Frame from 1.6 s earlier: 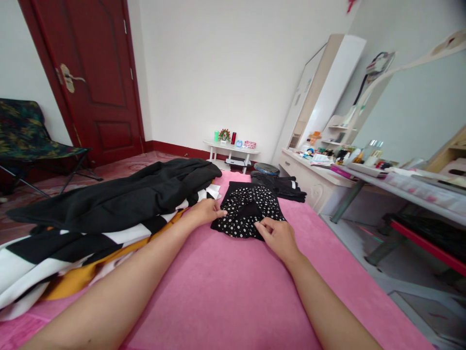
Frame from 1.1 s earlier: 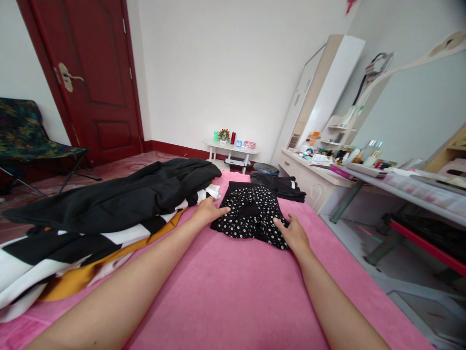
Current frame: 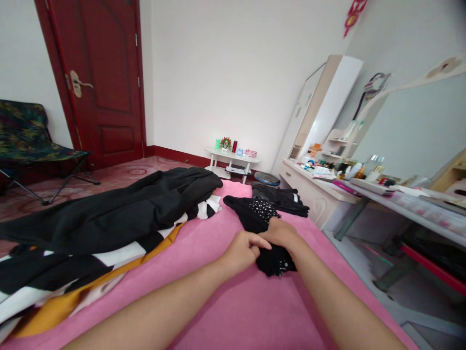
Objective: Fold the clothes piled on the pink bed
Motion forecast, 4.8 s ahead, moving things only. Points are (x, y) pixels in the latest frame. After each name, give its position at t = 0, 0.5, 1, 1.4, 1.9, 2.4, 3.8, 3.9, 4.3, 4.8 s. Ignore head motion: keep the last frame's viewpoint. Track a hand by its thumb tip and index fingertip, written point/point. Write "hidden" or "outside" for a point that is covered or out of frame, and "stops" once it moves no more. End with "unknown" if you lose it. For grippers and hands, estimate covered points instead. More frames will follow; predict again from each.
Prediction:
black garment with white floral dots: (258, 219) (268, 215) (271, 189) (280, 189) (279, 179) (279, 191) stops
black long-sleeved top: (127, 206) (127, 206) (127, 206) (127, 206) (127, 206) (127, 206) (127, 206) (127, 206) (127, 206) (158, 198)
left hand: (258, 247)/(271, 240) (226, 212)/(225, 204) (229, 212)/(228, 206) (229, 215)/(229, 209) (228, 215)/(229, 212) (229, 216)/(229, 213) (237, 231)/(232, 218) (237, 240)/(231, 224) (180, 196)/(185, 196) (140, 188)/(124, 183)
right hand: (257, 235)/(269, 228) (288, 220)/(285, 210) (291, 188)/(283, 175) (257, 193)/(266, 180) (283, 175)/(287, 175) (258, 185)/(263, 179) (250, 234)/(257, 225) (251, 236)/(257, 227) (254, 235)/(257, 228) (255, 235)/(257, 227)

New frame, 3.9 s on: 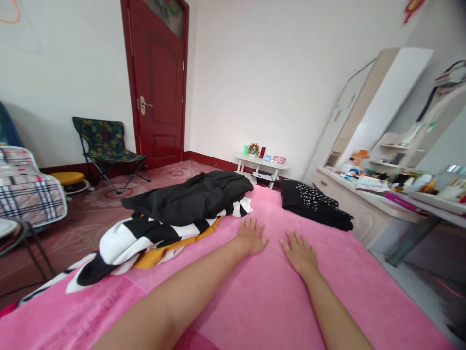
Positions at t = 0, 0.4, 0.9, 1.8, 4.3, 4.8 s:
black long-sleeved top: (193, 196) (193, 196) (204, 195) (254, 176) (310, 251) (279, 265)
left hand: (270, 240)/(263, 225) (225, 193)/(228, 194) (192, 185)/(181, 181) (324, 201)/(319, 197) (231, 177)/(231, 173) (248, 213)/(238, 217)

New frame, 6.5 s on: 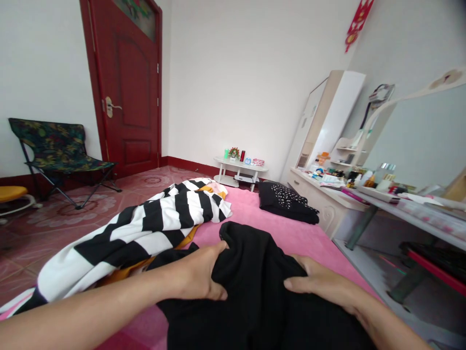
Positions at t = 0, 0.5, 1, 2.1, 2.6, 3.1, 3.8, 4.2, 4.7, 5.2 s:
black long-sleeved top: (255, 287) (278, 226) (258, 218) (248, 213) (252, 238) (259, 280) (254, 268) (254, 259) (255, 256) (256, 261)
left hand: (229, 295)/(236, 256) (213, 180)/(220, 167) (237, 259)/(246, 253) (207, 208)/(207, 211) unknown
right hand: (288, 282)/(272, 262) (327, 240)/(317, 221) (291, 270)/(283, 251) (280, 232)/(273, 227) unknown

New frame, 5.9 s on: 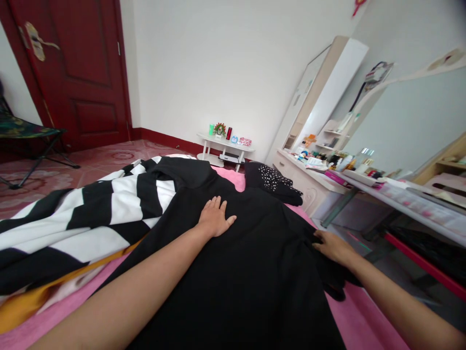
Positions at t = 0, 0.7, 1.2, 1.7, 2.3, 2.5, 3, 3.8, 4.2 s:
black long-sleeved top: (240, 258) (244, 246) (248, 238) (240, 249) (223, 265) (223, 265) (220, 254) (234, 262) (231, 258)
right hand: (314, 241)/(315, 236) (273, 215)/(292, 203) (280, 198)/(286, 196) (282, 207)/(280, 202) (251, 218)/(255, 210) (253, 219)/(257, 211) (254, 220)/(258, 212) (282, 213)/(279, 211) (278, 212)/(272, 212)

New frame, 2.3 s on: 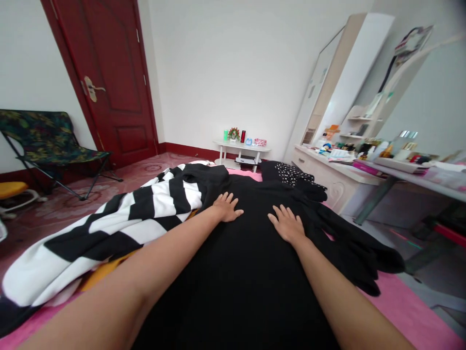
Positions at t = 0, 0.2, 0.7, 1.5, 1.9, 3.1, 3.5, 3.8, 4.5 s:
black long-sleeved top: (248, 258) (248, 258) (242, 247) (258, 255) (255, 252) (255, 271) (246, 267) (255, 272) (273, 236)
left hand: (243, 213)/(238, 201) (232, 204)/(230, 201) (197, 181)/(186, 178) (268, 222)/(278, 219) (240, 189)/(238, 185) (182, 264)/(183, 242) (165, 281)/(173, 260) (184, 275)/(179, 270) (291, 293)/(291, 302)
right hand: (270, 214)/(274, 207) (272, 216)/(276, 208) (274, 216)/(277, 209) (301, 208)/(298, 207) (297, 207)/(292, 208) (255, 215)/(271, 203) (247, 206)/(261, 200) (254, 198)/(258, 191) (266, 204)/(265, 200)

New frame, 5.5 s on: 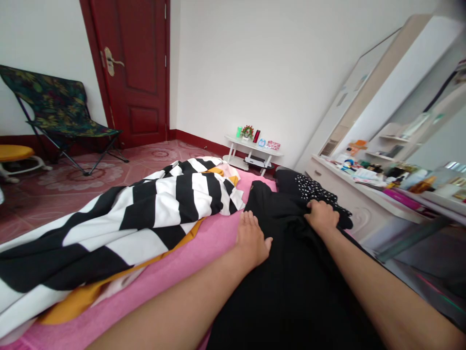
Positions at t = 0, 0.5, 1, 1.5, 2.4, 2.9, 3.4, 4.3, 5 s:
black long-sleeved top: (291, 267) (273, 260) (271, 263) (272, 277) outside outside outside (301, 320) outside
left hand: (271, 238)/(256, 216) (269, 238)/(255, 220) (270, 237)/(265, 220) (270, 237)/(262, 219) (276, 273)/(267, 241) outside (270, 238)/(273, 222) (273, 245)/(269, 228) (273, 246)/(275, 232)
right hand: (306, 212)/(306, 206) (256, 194)/(259, 193) (265, 194)/(266, 192) (261, 199)/(258, 195) (268, 234)/(267, 221) (268, 235)/(267, 222) (294, 234)/(285, 226) (352, 269)/(362, 264) unknown

